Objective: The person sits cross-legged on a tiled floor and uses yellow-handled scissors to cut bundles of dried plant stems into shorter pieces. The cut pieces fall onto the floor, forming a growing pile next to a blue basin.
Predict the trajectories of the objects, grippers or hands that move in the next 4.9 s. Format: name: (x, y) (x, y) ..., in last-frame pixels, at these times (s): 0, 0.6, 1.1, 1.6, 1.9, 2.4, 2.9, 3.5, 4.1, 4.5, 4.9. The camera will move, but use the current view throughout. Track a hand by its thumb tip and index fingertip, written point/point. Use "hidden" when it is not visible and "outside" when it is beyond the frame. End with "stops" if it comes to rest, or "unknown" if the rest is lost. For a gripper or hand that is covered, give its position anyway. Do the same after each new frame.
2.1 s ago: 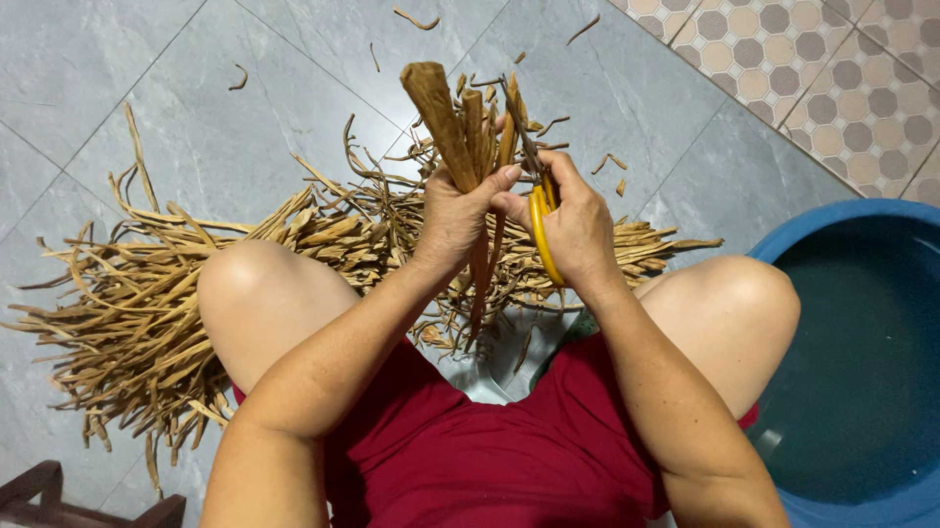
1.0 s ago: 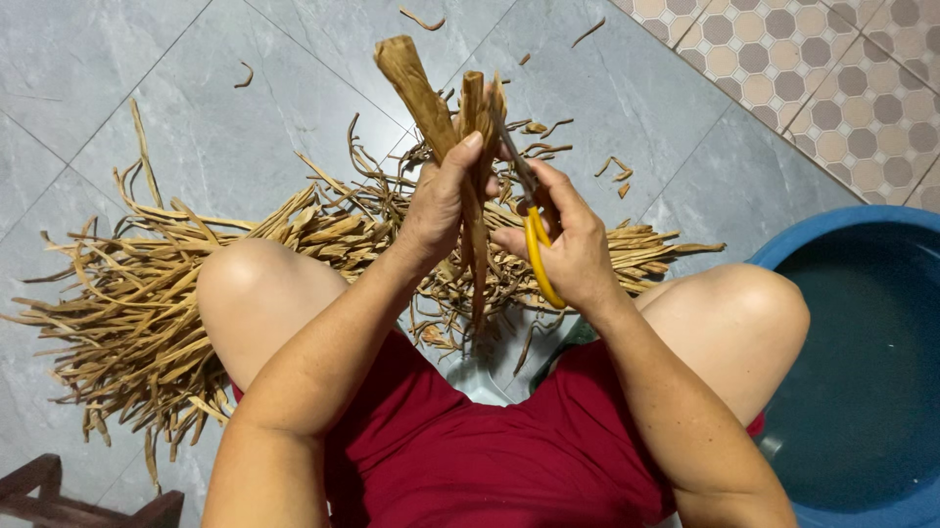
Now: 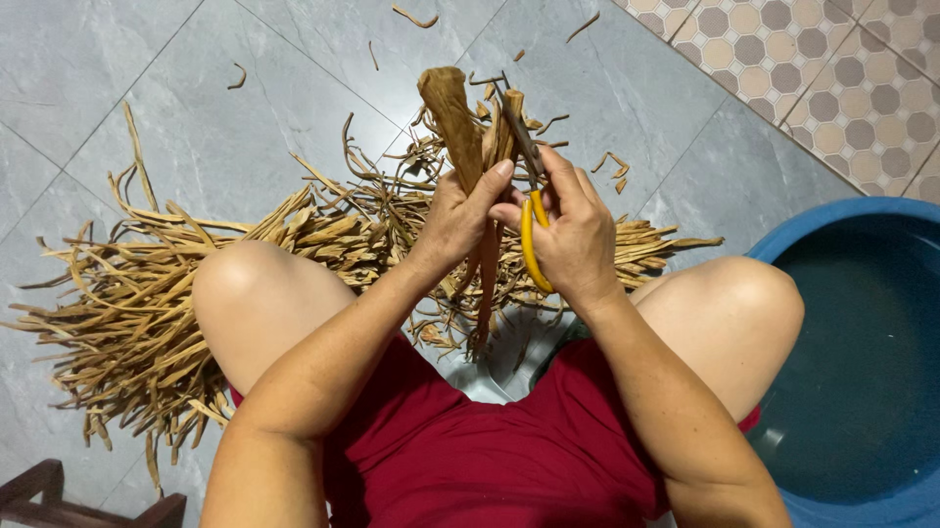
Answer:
yellow-handled scissors: (535, 194) (573, 175) (602, 156) (613, 150) (615, 159) (615, 157) (590, 166) (540, 206) (535, 199) (534, 196) (574, 179)
bundle of dried plant stems: (479, 188) (497, 196) (490, 189) (495, 196) (495, 196) (516, 210) (503, 206) (476, 186) (476, 182) (477, 185) (488, 188)
left hand: (504, 165)/(518, 182) (524, 191)/(526, 136) (518, 176)/(526, 146) (531, 195)/(530, 191) (532, 184)/(526, 162) (554, 219)/(540, 154) (534, 193)/(540, 175) (497, 155)/(494, 159) (492, 149)/(495, 149) (498, 156)/(501, 153) (508, 164)/(515, 166)
right hand: (492, 211)/(533, 145) (524, 188)/(558, 142) (561, 171)/(580, 128) (572, 158)/(598, 116) (566, 167)/(600, 126) (571, 162)/(591, 123) (549, 177)/(572, 135) (501, 224)/(536, 159) (496, 204)/(518, 172) (501, 201)/(514, 171) (532, 183)/(557, 156)

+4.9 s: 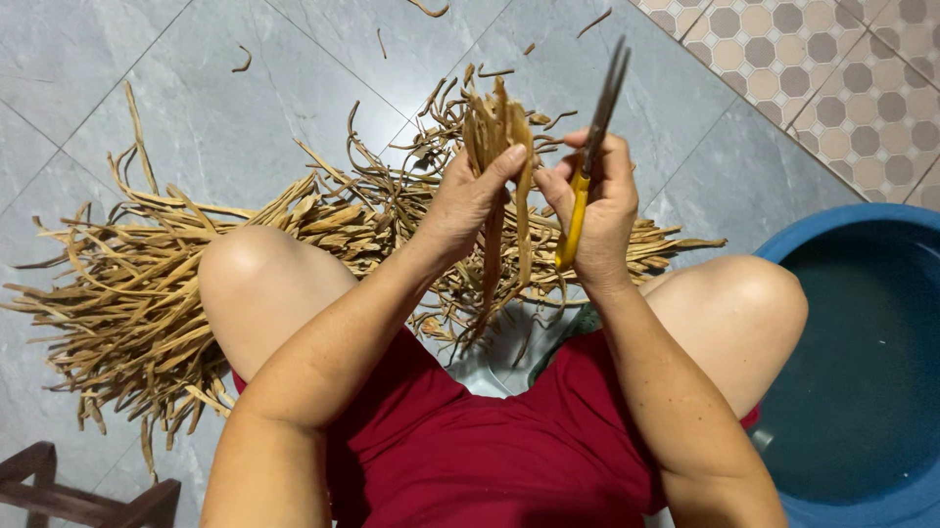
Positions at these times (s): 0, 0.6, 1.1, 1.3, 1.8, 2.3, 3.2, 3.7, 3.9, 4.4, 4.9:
yellow-handled scissors: (586, 169) (584, 172) (607, 161) (604, 165) (544, 192) (553, 178) (671, 171) (697, 143) (665, 165) (586, 169) (614, 154)
bundle of dried plant stems: (496, 176) (524, 192) (506, 191) (499, 187) (483, 172) (484, 171) (598, 176) (396, 93) (340, 74) (354, 77) (340, 74)
left hand: (519, 151)/(524, 154) (551, 204)/(531, 129) (540, 181)/(543, 183) (531, 168)/(538, 176) (511, 143)/(516, 135) (506, 136)/(515, 128) (570, 255)/(573, 246) (350, 48)/(382, 32) (295, 40)/(315, 12) (315, 45)/(340, 36) (294, 42)/(316, 34)
right hand: (543, 171)/(569, 144) (543, 175)/(569, 139) (562, 169)/(586, 132) (557, 171)/(586, 129) (501, 211)/(551, 150) (516, 186)/(534, 157) (622, 139)/(662, 103) (671, 138)/(691, 104) (629, 175)/(649, 134) (557, 182)/(561, 153) (574, 168)/(602, 130)

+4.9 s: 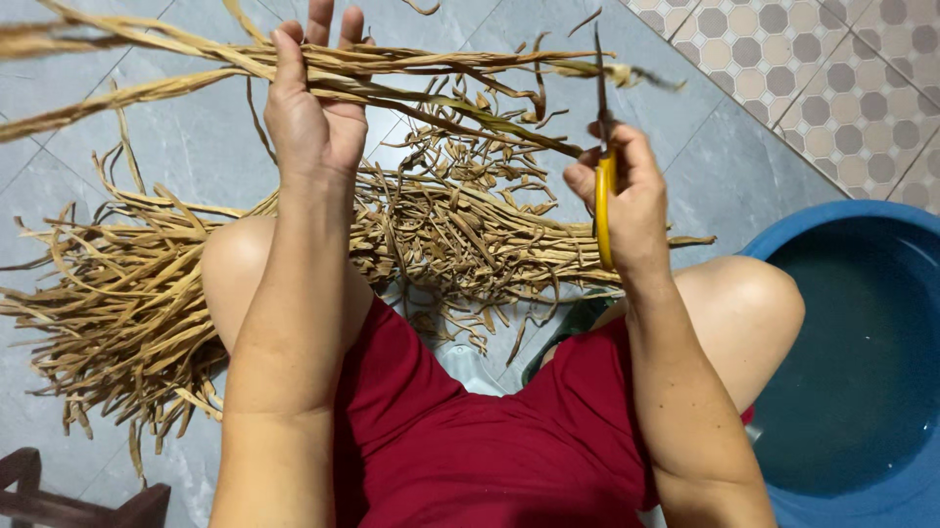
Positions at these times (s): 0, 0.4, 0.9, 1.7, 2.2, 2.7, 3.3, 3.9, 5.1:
yellow-handled scissors: (605, 154) (581, 172) (537, 191) (542, 183) (545, 190) (539, 182) (531, 187) (548, 197) (552, 185)
bundle of dried plant stems: (323, 70) (298, 67) (319, 72) (343, 81) (315, 77) (340, 83) (344, 85) (295, 69) (250, 66)
left hand: (274, 36)/(297, 28) (242, 42)/(263, 29) (267, 46)/(292, 33) (297, 52)/(328, 45) (263, 49)/(289, 37) (295, 56)/(326, 46) (309, 53)/(343, 49) (235, 43)/(260, 32) (182, 44)/(201, 29)
right hand: (565, 168)/(593, 129) (555, 187)/(559, 156) (544, 198)/(513, 187) (546, 175)/(516, 193) (525, 195)/(518, 186) (505, 198)/(517, 176) (496, 197)/(508, 178) (521, 195)/(524, 182) (553, 183)/(526, 177)

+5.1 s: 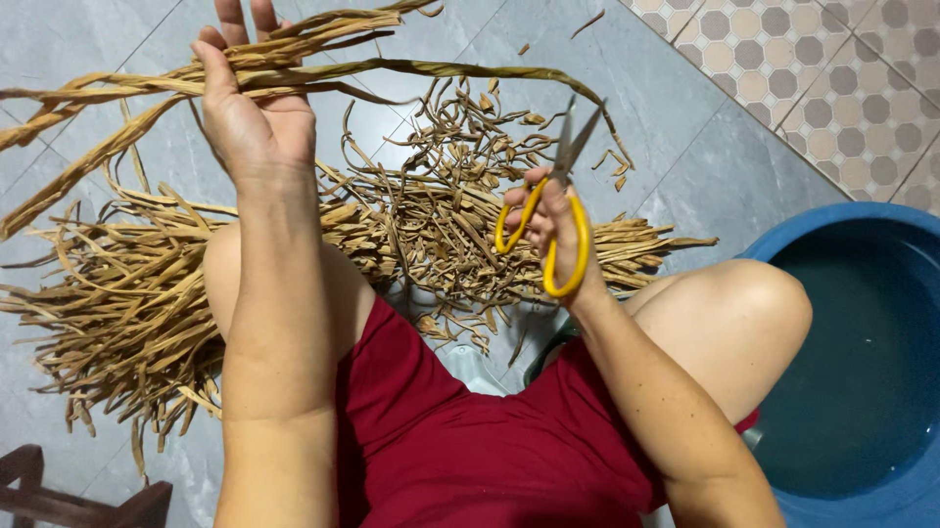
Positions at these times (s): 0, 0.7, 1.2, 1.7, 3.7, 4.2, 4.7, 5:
yellow-handled scissors: (558, 188) (529, 210) (471, 189) (668, 126) (714, 200) (741, 208) (805, 204) (844, 170)
bundle of dried plant stems: (257, 67) (268, 66) (327, 91) (327, 100) hidden (255, 210) stops
bundle of dried plant stems: hidden hidden hidden hidden (535, 229) (535, 229) (535, 229) (562, 209)
left hand: (190, 45)/(209, 31) (201, 40)/(220, 24) (264, 54)/(287, 45) (273, 62)/(310, 62) unknown
right hand: (559, 186)/(532, 180) (528, 187)/(508, 198) (482, 174)/(454, 196) (645, 110)/(658, 109) (714, 152)/(705, 139) (747, 156)/(730, 167) (828, 161)/(808, 167) (860, 150)/(839, 154)

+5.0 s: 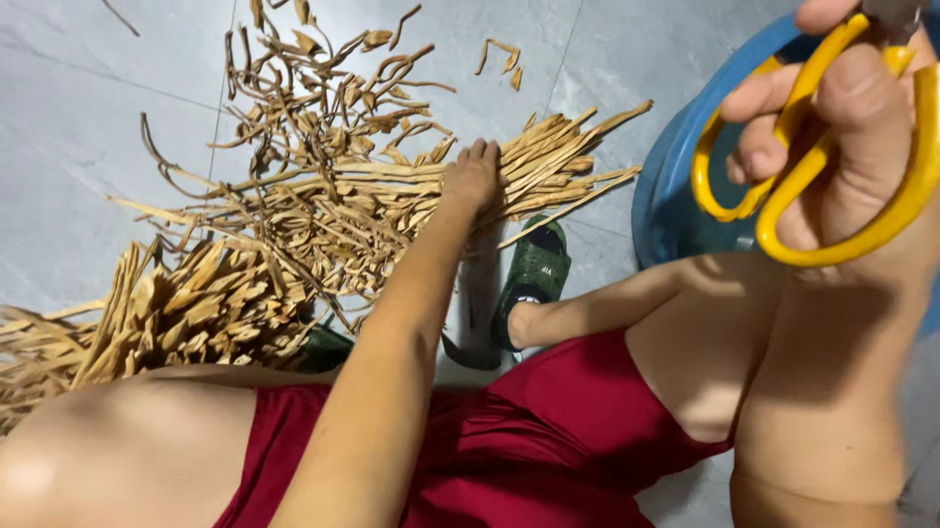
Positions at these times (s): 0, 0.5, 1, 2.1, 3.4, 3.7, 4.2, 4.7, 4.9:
yellow-handled scissors: (830, 125) (829, 236) (672, 263) (497, 196) (417, 237) (411, 238) (413, 218) (460, 177) (470, 171)
bundle of dried plant stems: (463, 176) (436, 191) (385, 174) (388, 259) (335, 244) (335, 242) (349, 239) (377, 249) (394, 258)
left hand: (506, 161)/(501, 132) (484, 200)/(464, 174) (414, 182)/(401, 153) (437, 256)/(431, 226) (359, 228)/(360, 196) (363, 228)/(365, 199) (377, 227)/(381, 209) (410, 254)/(426, 220) (423, 262)/(438, 231)
right hand: (858, 92)/(817, 82) (832, 214)/(801, 172) (637, 267)/(634, 214) (447, 224)/(463, 184) (376, 283)/(392, 191) (368, 275)/(387, 215) (376, 235)/(390, 210) (413, 207)/(428, 159) (422, 190)/(443, 144)

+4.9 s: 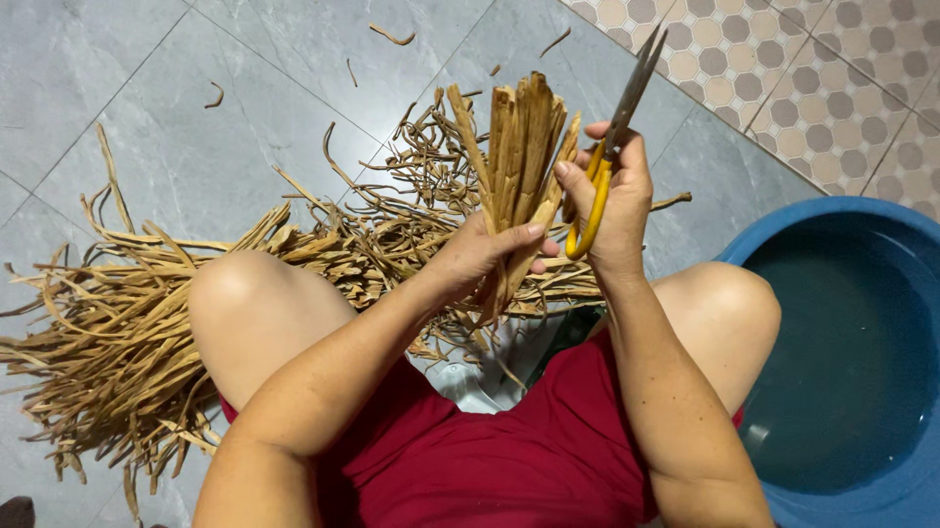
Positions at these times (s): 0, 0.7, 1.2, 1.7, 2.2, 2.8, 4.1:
yellow-handled scissors: (605, 155) (603, 161) (598, 175) (601, 167) (532, 200) (524, 199) (592, 164)
bundle of dried plant stems: (511, 217) (519, 223) (508, 216) (494, 202) (461, 185) (471, 194) (494, 211)
left hand: (538, 222)/(548, 215) (532, 233)/(552, 226) (523, 229)/(539, 205) (510, 200)/(520, 192) (484, 170)/(481, 167) (498, 183)/(500, 179) (519, 205)/(522, 207)
right hand: (561, 162)/(593, 130) (560, 177)/(588, 139) (555, 188)/(578, 145) (563, 185)/(580, 142) (492, 216)/(532, 161) (488, 208)/(506, 184) (554, 180)/(567, 147)

